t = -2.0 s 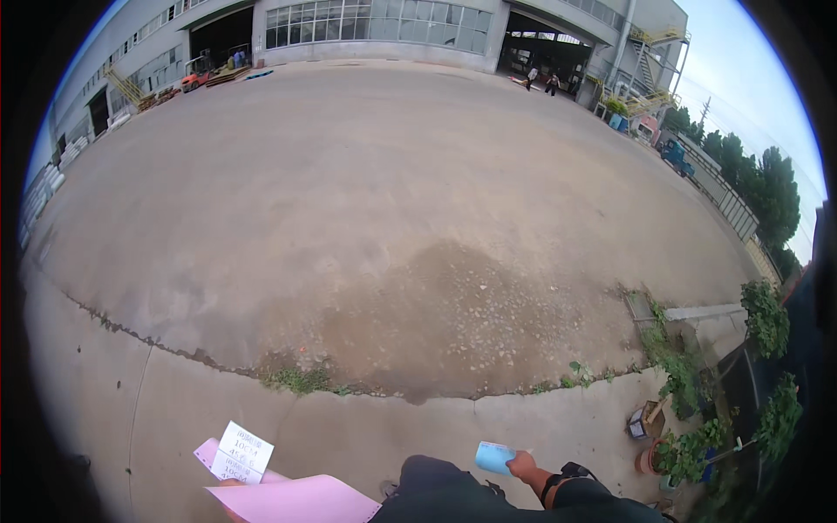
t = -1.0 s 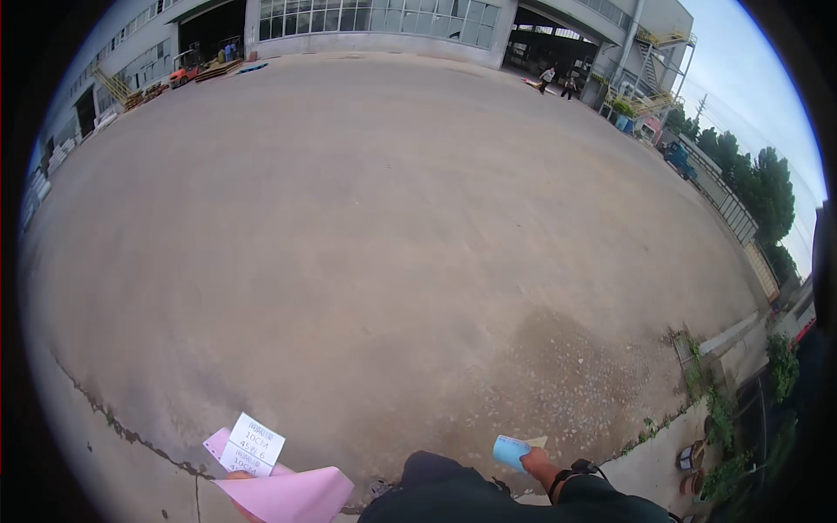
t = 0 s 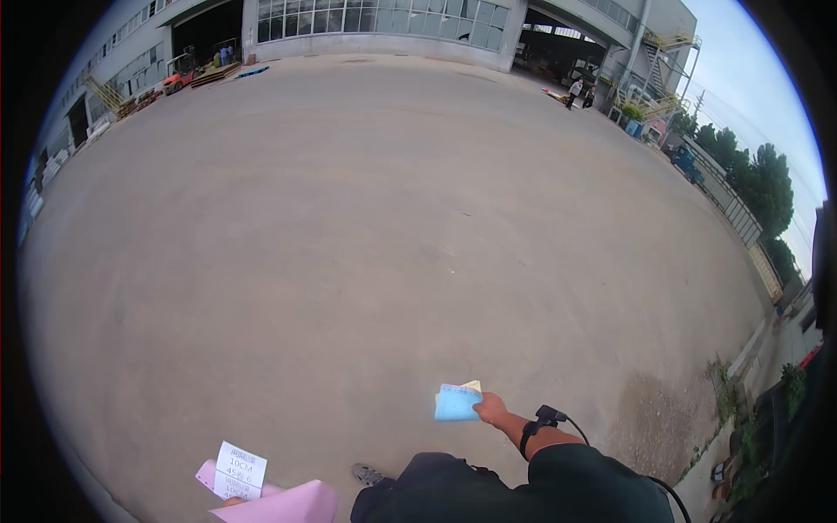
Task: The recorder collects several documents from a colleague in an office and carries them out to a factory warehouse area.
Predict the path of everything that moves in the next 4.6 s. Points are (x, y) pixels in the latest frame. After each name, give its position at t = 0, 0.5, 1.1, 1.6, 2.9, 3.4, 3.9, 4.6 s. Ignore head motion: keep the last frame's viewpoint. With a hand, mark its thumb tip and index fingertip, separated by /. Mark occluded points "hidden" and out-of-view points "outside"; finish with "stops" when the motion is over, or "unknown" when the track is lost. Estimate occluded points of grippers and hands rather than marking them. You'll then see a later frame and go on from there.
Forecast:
pink forms with white labels: (264, 499) (134, 308) (97, 231) (91, 219) (108, 257) (101, 238) stops
blue multi-copy form: (458, 403) (328, 347) (212, 256) (193, 233) (151, 239) (157, 243) (164, 247) (188, 311)
left hand: (261, 500)/(252, 493) (138, 304)/(134, 303) (99, 228)/(98, 229) (83, 220)/(85, 223) (103, 254)/(105, 255) (100, 238)/(100, 241) stops
right hand: (476, 408)/(479, 404) (334, 333)/(341, 334) (213, 255)/(220, 258) (194, 227)/(199, 227) (154, 232)/(156, 231) (202, 282)/(207, 281) (169, 242)/(172, 241) (186, 314)/(191, 315)

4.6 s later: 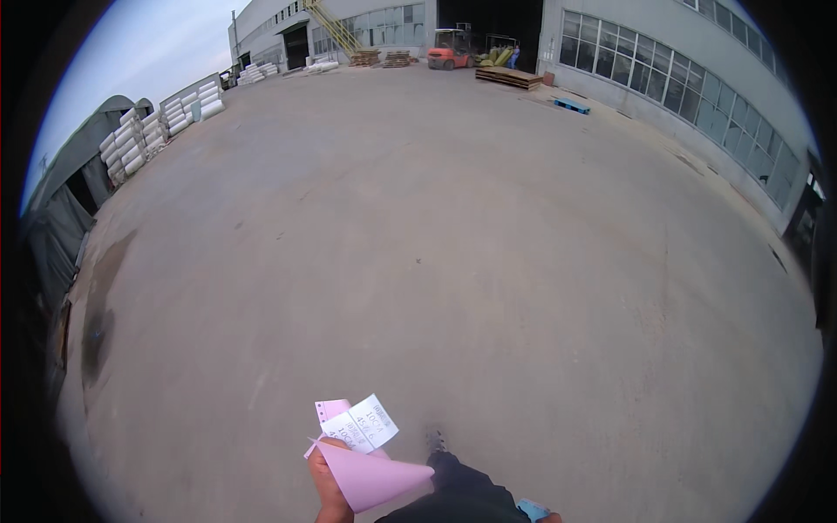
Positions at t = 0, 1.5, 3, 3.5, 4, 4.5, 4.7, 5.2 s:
pink forms with white labels: (366, 460) (361, 468) (458, 440) (458, 407) (424, 367) (508, 329) (543, 255) (547, 224)
blue multi-copy form: (532, 510) (524, 366) hidden (500, 293) (528, 294) (610, 253) (612, 249) (600, 175)
left hand: (345, 448)/(346, 458) (332, 458)/(338, 463) (436, 437)/(435, 443) (430, 424)/(430, 430) (409, 398)/(401, 385) (515, 350)/(503, 344) (550, 271)/(542, 267) (554, 228)/(549, 224)
right hand: (533, 519)/(539, 517) (546, 378)/(545, 372) (578, 485)/(580, 477) (522, 296)/(517, 292) (546, 274)/(533, 271) (618, 238)/(592, 247) (613, 232)/(594, 242) (600, 161)/(581, 164)

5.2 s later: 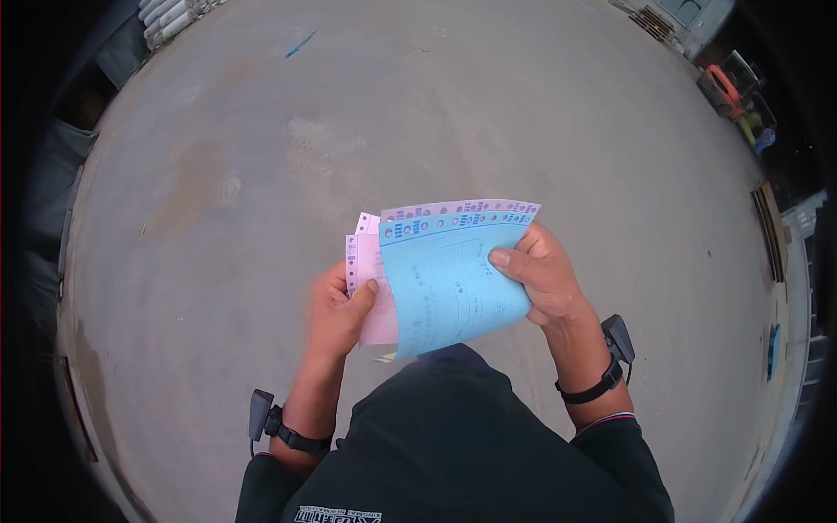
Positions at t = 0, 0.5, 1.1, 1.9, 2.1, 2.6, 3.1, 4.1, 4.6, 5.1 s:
pink forms with white labels: (369, 272) (375, 337) (383, 333) (388, 297) (387, 297) (315, 217) (321, 227) (306, 221) (314, 212) (303, 204)
blue multi-copy form: (455, 275) (352, 256) (357, 243) (366, 225) (376, 227) (391, 241) (490, 274) (416, 267) (411, 256) (273, 261)
left hand: (371, 282)/(377, 270) (306, 292)/(319, 284) (289, 270)/(302, 248) (294, 252)/(307, 238) (303, 245)/(319, 235) (285, 244)/(299, 230) (274, 231)/(288, 214) (244, 230)/(262, 205) (251, 230)/(267, 207) (239, 225)/(247, 206)
right hand: (482, 253)/(456, 235) (408, 207)/(406, 186) unknown

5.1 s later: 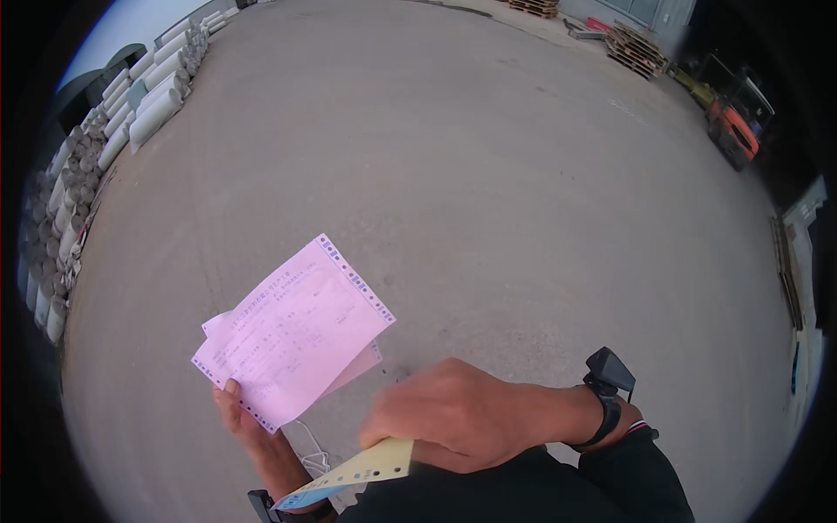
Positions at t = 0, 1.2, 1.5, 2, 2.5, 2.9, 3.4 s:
pink forms with white labels: (296, 335) (303, 219) (294, 145) (301, 83) (320, 37) (322, 20) (337, 1)
blue multi-copy form: (347, 477) (543, 338) (515, 294) (411, 104) (445, 169) (402, 50) (429, 93)
left hand: (231, 383)/(229, 352) (252, 238)/(259, 227) (254, 159)/(260, 156) (272, 86)/(276, 85) (298, 40)/(301, 41) (303, 23)/(305, 24) (326, 4)/(326, 4)
right hand: (396, 445)/(382, 439) (566, 326)/(565, 319) (531, 303)/(530, 301) (428, 93)/(428, 90) (452, 169)/(458, 174) (414, 42)/(416, 42) (434, 88)/(440, 92)

